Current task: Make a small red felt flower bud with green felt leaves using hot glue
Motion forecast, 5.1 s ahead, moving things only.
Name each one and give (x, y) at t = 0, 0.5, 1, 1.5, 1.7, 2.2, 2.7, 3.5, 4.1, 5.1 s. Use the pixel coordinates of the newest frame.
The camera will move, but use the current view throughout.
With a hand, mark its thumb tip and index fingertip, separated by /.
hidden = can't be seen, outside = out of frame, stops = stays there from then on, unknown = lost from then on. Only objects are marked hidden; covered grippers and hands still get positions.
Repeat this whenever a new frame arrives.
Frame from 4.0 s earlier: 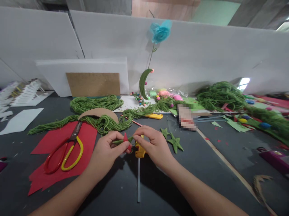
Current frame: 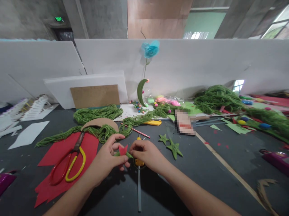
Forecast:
red star partly wrapped in green yarn: (124, 151) (125, 146) (125, 146) (126, 146) (127, 147) (125, 147) (104, 131) (80, 115) (92, 131) (123, 152)
yellow hot glue gun: (140, 157) (140, 157) (140, 157) (140, 157) (140, 157) (140, 157) (140, 157) (138, 151) (155, 123) (133, 146)
left hand: (131, 155)/(126, 141) (128, 151)/(127, 147) (126, 148)/(128, 148) (129, 148)/(129, 148) (129, 148)/(128, 151) (125, 148)/(123, 153) (105, 130)/(104, 135) (86, 118)/(85, 119) (93, 132)/(92, 133) (120, 153)/(119, 158)
right hand: (133, 153)/(130, 155) (135, 145)/(134, 148) (136, 143)/(135, 147) (136, 144)/(135, 147) (135, 144)/(135, 147) (136, 143)/(135, 145) (139, 128)/(135, 128) (152, 156)/(146, 151) (152, 126)/(152, 126) (125, 160)/(125, 154)

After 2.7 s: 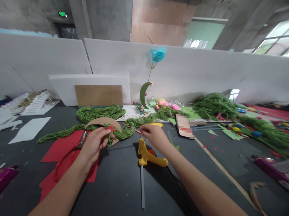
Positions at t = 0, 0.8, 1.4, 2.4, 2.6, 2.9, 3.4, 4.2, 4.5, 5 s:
red star partly wrapped in green yarn: (111, 130) (90, 114) (99, 130) (129, 152) (125, 152) (116, 143) (117, 143) (106, 134) (106, 134) (121, 148)
yellow hot glue gun: (145, 155) (144, 152) (163, 126) (142, 147) (153, 138) (149, 148) (143, 152) (142, 147) (145, 147) (143, 143)
left hand: (112, 130)/(111, 135) (95, 117)/(94, 118) (100, 131)/(98, 132) (127, 153)/(125, 157) (126, 151)/(122, 158) (119, 144)/(116, 149) (120, 143)/(119, 145) (108, 136)/(106, 140) (107, 136)/(103, 140) (123, 149)/(123, 151)
right hand: (144, 130)/(139, 130) (155, 157)/(149, 152) (157, 128)/(157, 129) (132, 160)/(131, 154) (144, 143)/(144, 140) (141, 152)/(142, 152) (136, 157)/(132, 157) (147, 154)/(147, 153) (153, 153)/(150, 151) (127, 150)/(124, 140)

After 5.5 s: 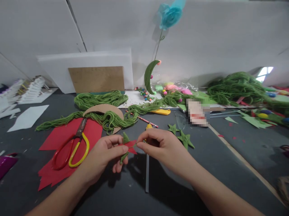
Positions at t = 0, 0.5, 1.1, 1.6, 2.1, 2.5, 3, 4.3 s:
red star partly wrapped in green yarn: (129, 146) (133, 149) (131, 145) (130, 151) (133, 159) (133, 162) (135, 165) (132, 149)
left hand: (130, 146)/(122, 151) (129, 150)/(133, 153) (126, 138)/(130, 141) (134, 151)/(131, 155) (136, 156)/(132, 158) (137, 154)/(132, 157) (136, 159)/(134, 159) (136, 151)/(133, 158)
right hand: (139, 143)/(139, 147) (135, 147)/(137, 150) (138, 142)/(139, 146) (136, 150)/(138, 154) (137, 158)/(142, 163) (135, 154)/(140, 159) (131, 154)/(140, 157) (136, 143)/(140, 148)

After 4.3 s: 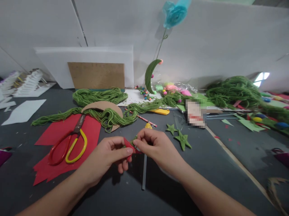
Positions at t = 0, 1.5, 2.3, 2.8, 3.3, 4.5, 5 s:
red star partly wrapped in green yarn: (131, 146) (115, 128) (118, 131) (134, 146) (134, 145) (116, 129) (117, 129)
yellow hot glue gun: (149, 128) (155, 137) (161, 136) (153, 135) (150, 136) (152, 144) (152, 145)
left hand: (135, 149)/(131, 156) (120, 128)/(118, 135) (125, 132)/(122, 138) (142, 150)/(137, 157) (139, 150)/(136, 150) (121, 129)/(120, 132) (122, 130)/(121, 132)
right hand: (135, 140)/(139, 146) (146, 144)/(141, 139) (145, 143)/(147, 139) (140, 148)/(143, 141) (141, 145)/(143, 137) (141, 148)/(140, 149) (140, 149)/(140, 150)

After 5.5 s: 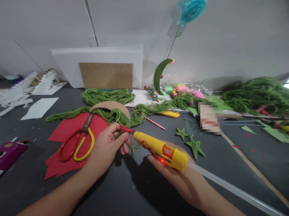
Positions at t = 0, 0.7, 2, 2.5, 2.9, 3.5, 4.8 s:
red star partly wrapped in green yarn: (125, 130) (123, 135) (126, 133) (130, 138) (135, 142) (138, 154) (132, 145)
yellow hot glue gun: (163, 151) (158, 137) (159, 131) stops
left hand: (130, 132)/(129, 134) (126, 140)/(123, 144) (128, 133)/(125, 139) (134, 141)/(132, 144) (138, 145)/(136, 149) (140, 148)/(141, 150) (132, 139)/(130, 140)
right hand: (150, 158)/(151, 156) (168, 143)/(164, 141) (138, 146)/(133, 147) (140, 143)/(136, 144) (145, 139)/(144, 140) (142, 143)/(142, 146) (135, 148)/(138, 152)

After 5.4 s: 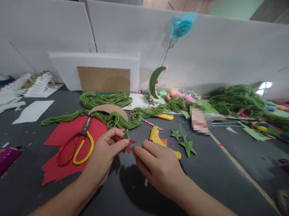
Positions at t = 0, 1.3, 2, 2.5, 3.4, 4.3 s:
red star partly wrapped in green yarn: (127, 142) (133, 146) (137, 144) (137, 145) (138, 145) (133, 150)
left hand: (130, 139)/(125, 139) (136, 145)/(127, 137) (124, 132)/(125, 127) (128, 133)/(126, 137) (125, 130)/(121, 143) (134, 144)/(130, 144)
right hand: (138, 153)/(137, 158) (137, 146)/(139, 149) (143, 142)/(145, 145) (143, 143)/(145, 146) (145, 144)/(147, 146) (140, 141)/(138, 145)

